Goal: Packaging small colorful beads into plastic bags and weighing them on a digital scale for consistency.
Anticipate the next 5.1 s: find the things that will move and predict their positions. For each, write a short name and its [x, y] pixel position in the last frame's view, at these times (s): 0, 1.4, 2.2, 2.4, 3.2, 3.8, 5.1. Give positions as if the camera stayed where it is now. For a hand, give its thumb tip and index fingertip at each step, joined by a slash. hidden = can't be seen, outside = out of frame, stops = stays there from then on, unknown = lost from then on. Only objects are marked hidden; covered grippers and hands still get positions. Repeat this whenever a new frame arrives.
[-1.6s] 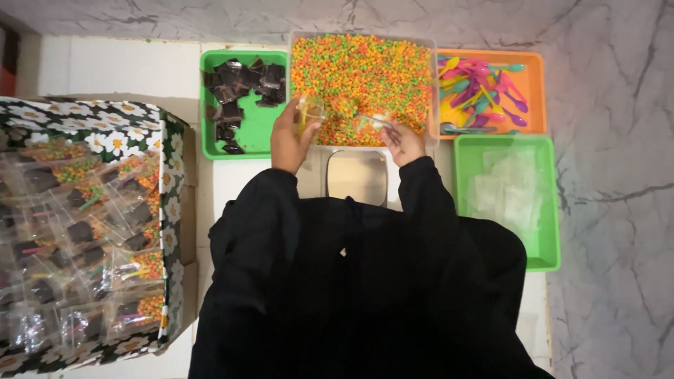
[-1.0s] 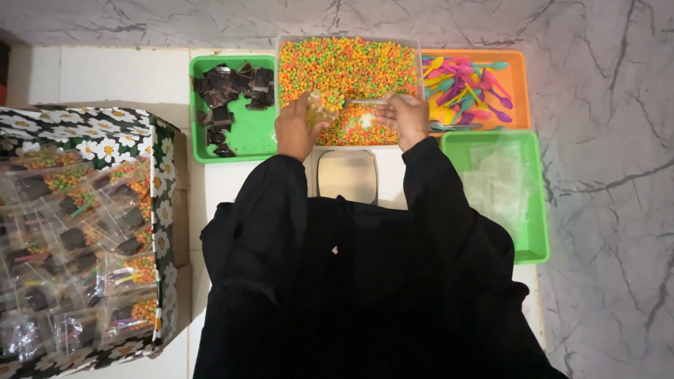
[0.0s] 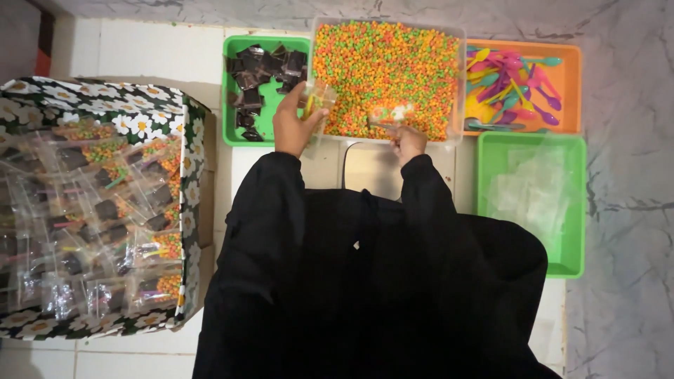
metal spoon: [381, 123] [402, 93] [389, 111] [374, 111] [403, 94] [392, 89] hidden
clear plastic bag: [317, 102] [347, 111] [332, 103] [326, 111] [334, 97] [355, 95] [392, 147]
left hand: [330, 114]/[304, 86] [330, 96]/[333, 90] [311, 87]/[310, 84] [309, 91]/[309, 86] [355, 107]/[322, 77] [370, 109]/[347, 69] [411, 183]/[398, 120]
right hand: [398, 130]/[399, 124] [434, 107]/[439, 102] [412, 115]/[413, 112] [405, 118]/[406, 113] [441, 107]/[439, 103] [433, 101]/[428, 92] [404, 153]/[403, 145]

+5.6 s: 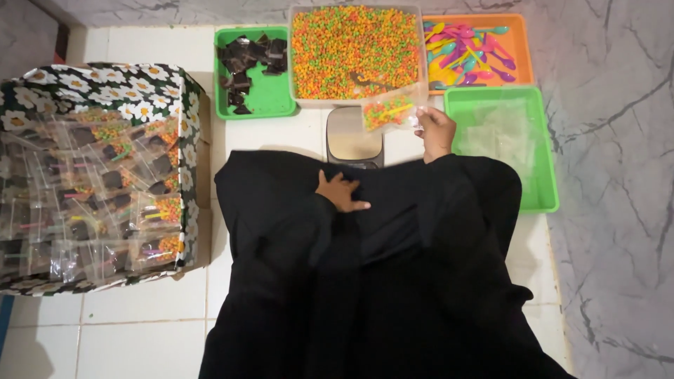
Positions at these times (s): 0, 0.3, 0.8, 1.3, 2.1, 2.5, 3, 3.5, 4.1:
clear plastic bag: [390, 112] [382, 142] [357, 144] [355, 137] [348, 137] [315, 115] [246, 120] [216, 120] [213, 118]
left hand: [370, 205]/[357, 184] [373, 207]/[351, 199] [373, 207]/[353, 196] [358, 187]/[351, 186] [268, 134]/[264, 122] [262, 133]/[246, 117] [252, 124]/[214, 106] [225, 109]/[170, 107] [224, 107]/[166, 110]
right hand: [419, 112]/[422, 108] [404, 141]/[407, 136] [379, 143]/[390, 145] [385, 150]/[389, 146] [377, 143]/[378, 138] [333, 121]/[331, 116] [257, 109]/[254, 105] [248, 100]/[241, 89] [269, 107]/[271, 100]

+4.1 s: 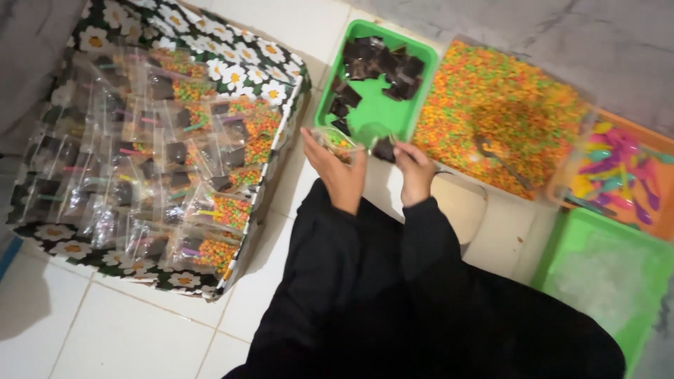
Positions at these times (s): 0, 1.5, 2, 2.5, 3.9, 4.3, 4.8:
clear plastic bag: [336, 142] [412, 202] [453, 263] [456, 291] [459, 341] [454, 336] [462, 319]
dark chocolate sachet: [384, 149] [490, 234] [479, 305] [467, 333] hidden hidden [491, 347]
left hand: [363, 149]/[304, 128] [440, 238]/[427, 195] [462, 306]/[480, 261] [480, 333]/[482, 288] [500, 353]/[509, 341] [498, 342]/[502, 336] [502, 339]/[505, 331]
right hand: [394, 151]/[399, 143] [495, 234]/[506, 230] [491, 302]/[493, 290] [483, 336]/[489, 325] [499, 363]/[504, 356] [494, 360]/[500, 352] [501, 336]/[526, 328]

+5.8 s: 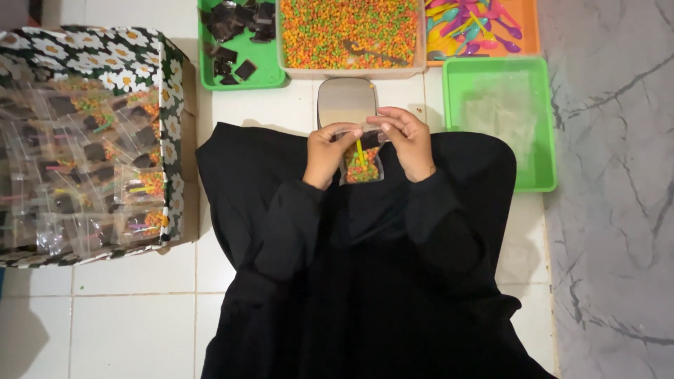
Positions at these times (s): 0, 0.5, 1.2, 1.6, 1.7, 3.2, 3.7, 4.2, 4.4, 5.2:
clear plastic bag: [362, 158] [316, 137] [82, 125] [142, 116] [145, 111] hidden hidden hidden hidden hidden
dark chocolate sachet: [366, 140] [313, 117] [66, 131] [135, 122] [138, 112] hidden hidden hidden hidden hidden
left hand: [363, 133]/[360, 128] [312, 117]/[309, 112] [81, 140]/[77, 141] [160, 130]/[125, 123] [170, 121]/[130, 104] [315, 142]/[315, 126] [318, 157]/[313, 143] [317, 154]/[311, 140] [317, 154]/[310, 141] [333, 140]/[327, 130]
right hand: [383, 126]/[379, 110] [367, 121]/[368, 113] [375, 150]/[379, 142] [379, 151]/[383, 145] [378, 151]/[382, 144] [374, 145]/[374, 134] [524, 136]/[531, 127] [521, 156]/[526, 153] [518, 147]/[525, 143] [485, 105]/[484, 99]

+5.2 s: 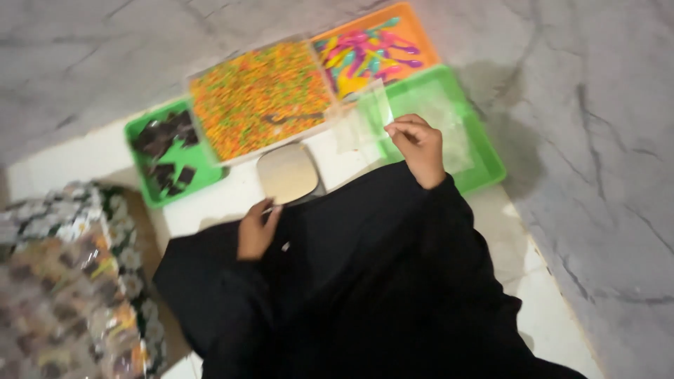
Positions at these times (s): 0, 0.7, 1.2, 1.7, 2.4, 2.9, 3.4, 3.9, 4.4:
clear plastic bag: [363, 118] [284, 159] [271, 172] [276, 174] [293, 190] [293, 194] [301, 177] [226, 168] [226, 164]
left hand: [279, 209]/[271, 200] [278, 191]/[273, 190] [295, 206]/[275, 186] [299, 204]/[279, 186] [309, 218]/[261, 169] [288, 201]/[268, 173] [306, 193]/[287, 157] [252, 177]/[205, 152] [250, 174]/[204, 145]
right hand: [391, 132]/[387, 128] [299, 188]/[291, 169] [293, 193]/[288, 177] [293, 189]/[292, 175] [309, 187]/[295, 173] [314, 185]/[298, 174] [316, 175]/[304, 164] [358, 96]/[360, 95] [351, 88]/[355, 78]

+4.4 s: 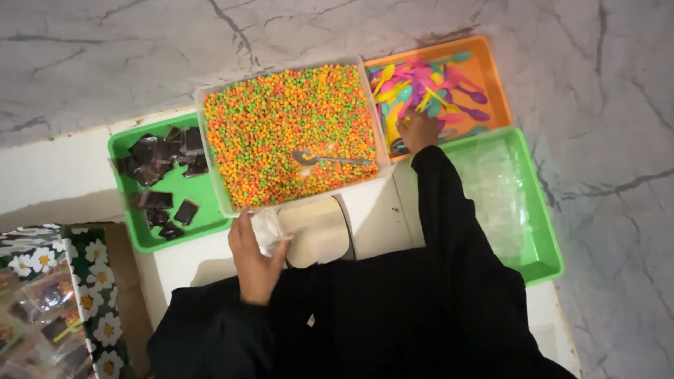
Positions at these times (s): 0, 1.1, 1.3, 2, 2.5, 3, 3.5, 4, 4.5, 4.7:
metal spoon: [329, 159] [329, 159] [329, 159] [329, 159] [329, 159] [334, 160] [340, 149] [330, 146] [320, 162] [330, 148]
clear plastic bag: [268, 230] [300, 245] [312, 247] [315, 255] [314, 254] [260, 232] [246, 226] [244, 227] [251, 217] [246, 193]
small yellow plastic spoon: hidden [331, 237] [319, 255] [316, 268] [316, 268] [257, 235] [251, 226] [247, 229] [254, 217] [245, 195]
left hand: [292, 241]/[245, 207] [318, 255]/[288, 222] [330, 264]/[304, 226] [337, 264]/[307, 231] [333, 262]/[303, 231] [285, 240]/[240, 215] [267, 227]/[234, 214] [264, 226]/[237, 218] [268, 218]/[235, 206] [270, 199]/[227, 180]
right hand: [398, 122]/[405, 111] [363, 240]/[363, 237] [339, 255]/[336, 248] [318, 258]/[316, 238] [320, 261]/[313, 246] [364, 172]/[364, 167] [376, 156]/[373, 150] [353, 134]/[352, 143] [343, 148]/[345, 146] [363, 137]/[364, 138]

